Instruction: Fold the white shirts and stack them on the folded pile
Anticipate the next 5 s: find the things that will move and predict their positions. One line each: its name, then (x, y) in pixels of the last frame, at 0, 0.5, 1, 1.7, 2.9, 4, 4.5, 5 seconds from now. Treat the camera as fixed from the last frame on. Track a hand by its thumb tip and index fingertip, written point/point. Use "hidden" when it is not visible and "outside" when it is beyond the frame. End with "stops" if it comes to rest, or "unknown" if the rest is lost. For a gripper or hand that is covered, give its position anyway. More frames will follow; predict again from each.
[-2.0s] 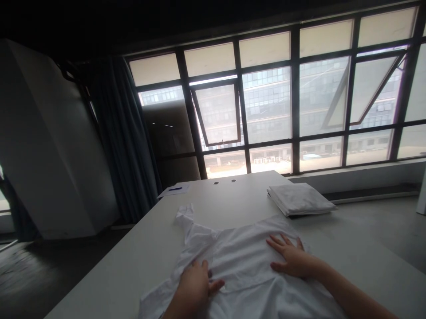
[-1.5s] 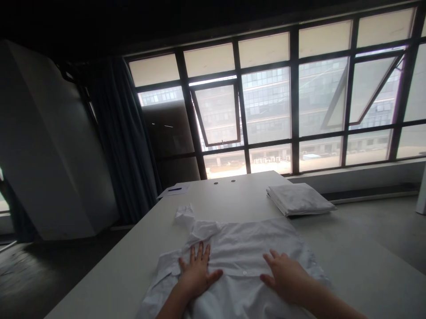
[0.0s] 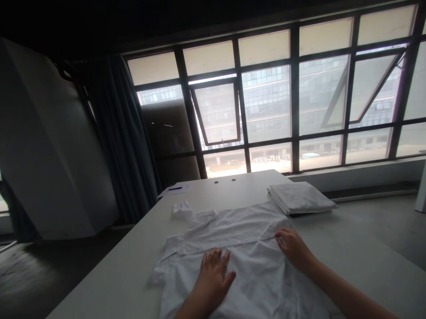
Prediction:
right hand: (278, 238)/(275, 237) (291, 232)/(291, 232) (293, 234)/(295, 238) (293, 237)/(294, 238) (291, 237)/(285, 229) (291, 233)/(291, 231) (291, 231)/(289, 230) (290, 230)/(288, 227)

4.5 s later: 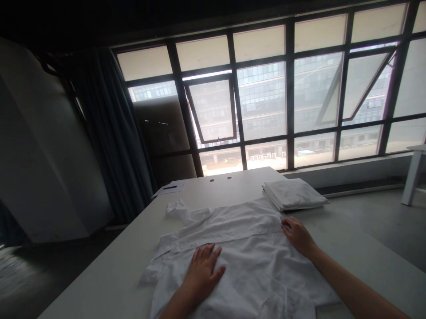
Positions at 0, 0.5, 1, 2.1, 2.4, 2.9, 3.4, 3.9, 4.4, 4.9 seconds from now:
white button-up shirt: (233, 241) (233, 241) (234, 245) (233, 253) (233, 257) (233, 263) (233, 262) (233, 257) (235, 252) (234, 238)
left hand: (224, 268)/(221, 249) (224, 267)/(222, 249) (220, 285)/(220, 257) (221, 267)/(215, 245) (221, 272)/(214, 247) (222, 261)/(219, 245) (222, 268)/(215, 250) (213, 281)/(208, 255) (219, 287)/(207, 252) (208, 258)/(201, 241)
right hand: (284, 227)/(282, 226) (283, 226)/(281, 223) (289, 233)/(282, 228) (262, 258)/(258, 238) (270, 275)/(262, 245) (256, 263)/(253, 244) (266, 253)/(260, 240) (264, 246)/(261, 232) (262, 277)/(262, 247) (275, 236)/(275, 223)

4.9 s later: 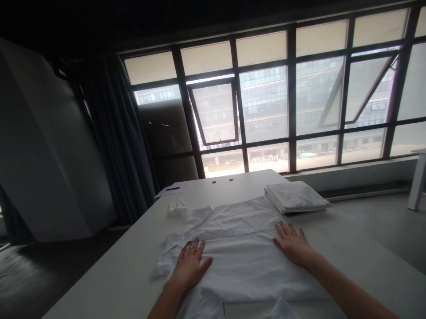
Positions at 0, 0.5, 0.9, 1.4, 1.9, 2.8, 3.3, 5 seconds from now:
white button-up shirt: (236, 239) (232, 238) (233, 237) (232, 237) (232, 237) (232, 227) (229, 228) (229, 228)
left hand: (210, 258)/(203, 242) (207, 255)/(199, 241) (198, 250)/(193, 240) (210, 261)/(197, 245) (207, 264)/(199, 249) (187, 258)/(185, 244) (194, 260)/(197, 259) outside/(212, 279)
right hand: (276, 239)/(276, 225) (258, 257)/(258, 237) (271, 243)/(271, 229) (262, 260)/(261, 240) (263, 259)/(263, 244) (265, 238)/(263, 228) (244, 313)/(239, 300) unknown

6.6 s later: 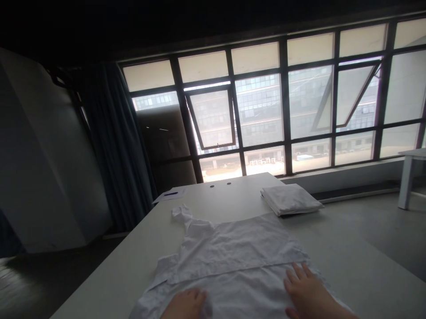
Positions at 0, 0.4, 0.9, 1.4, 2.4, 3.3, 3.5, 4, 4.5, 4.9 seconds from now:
white button-up shirt: (238, 270) (241, 266) (242, 284) (243, 297) (243, 300) (239, 302) (238, 307) (238, 310) (244, 303) (248, 306)
right hand: (284, 307)/(276, 282) (253, 250)/(251, 239) (279, 257)/(278, 242) (263, 261)/(258, 247) unknown

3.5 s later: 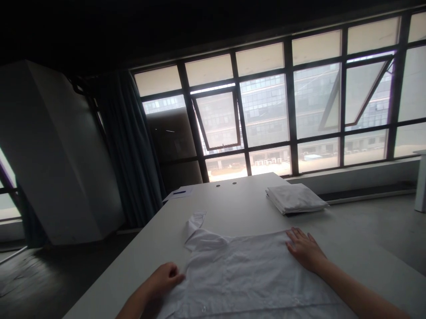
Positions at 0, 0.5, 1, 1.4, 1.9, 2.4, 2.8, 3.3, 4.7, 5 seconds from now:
white button-up shirt: (245, 293) (245, 295) (251, 290) (255, 293) (253, 292) (239, 253) (239, 248) (239, 250) (235, 234) (236, 234)
left hand: (185, 273)/(176, 276) (170, 281)/(170, 277) (247, 267)/(244, 249) (209, 268)/(203, 251) (214, 303)/(207, 278) (209, 255)/(203, 242) (228, 257)/(223, 243) (203, 285)/(203, 264) (205, 262)/(199, 268) outside/(220, 301)
right hand: (288, 244)/(287, 232) (288, 244)/(287, 232) (249, 261)/(246, 245) (306, 247)/(306, 234) (295, 287)/(290, 264) (266, 242)/(266, 229) (254, 247)/(249, 234) (280, 263)/(277, 246) (278, 242)/(274, 235) (277, 243)/(272, 237)

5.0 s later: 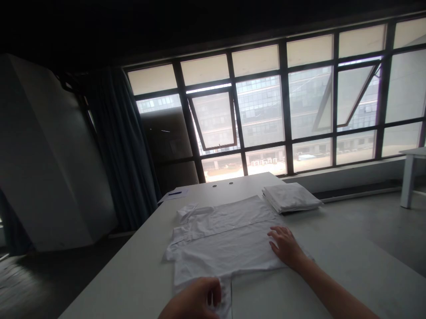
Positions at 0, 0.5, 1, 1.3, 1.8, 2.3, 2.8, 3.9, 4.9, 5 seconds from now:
white button-up shirt: (232, 234) (231, 234) (232, 233) (231, 235) (232, 235) (231, 234) (229, 236) (230, 238) (231, 243) (231, 245)
left hand: outside/(216, 303) (225, 288)/(225, 290) (225, 274)/(225, 272) (238, 315)/(237, 281) (220, 272)/(224, 276) (204, 256)/(203, 265) (179, 249)/(187, 253) (184, 270)/(184, 265) (171, 281)/(177, 270) (172, 277)/(179, 266)
right hand: (273, 242)/(268, 236) (242, 291)/(241, 288) (226, 311)/(233, 307) (250, 266)/(245, 265) outside/(230, 315) (239, 316)/(226, 314) unknown

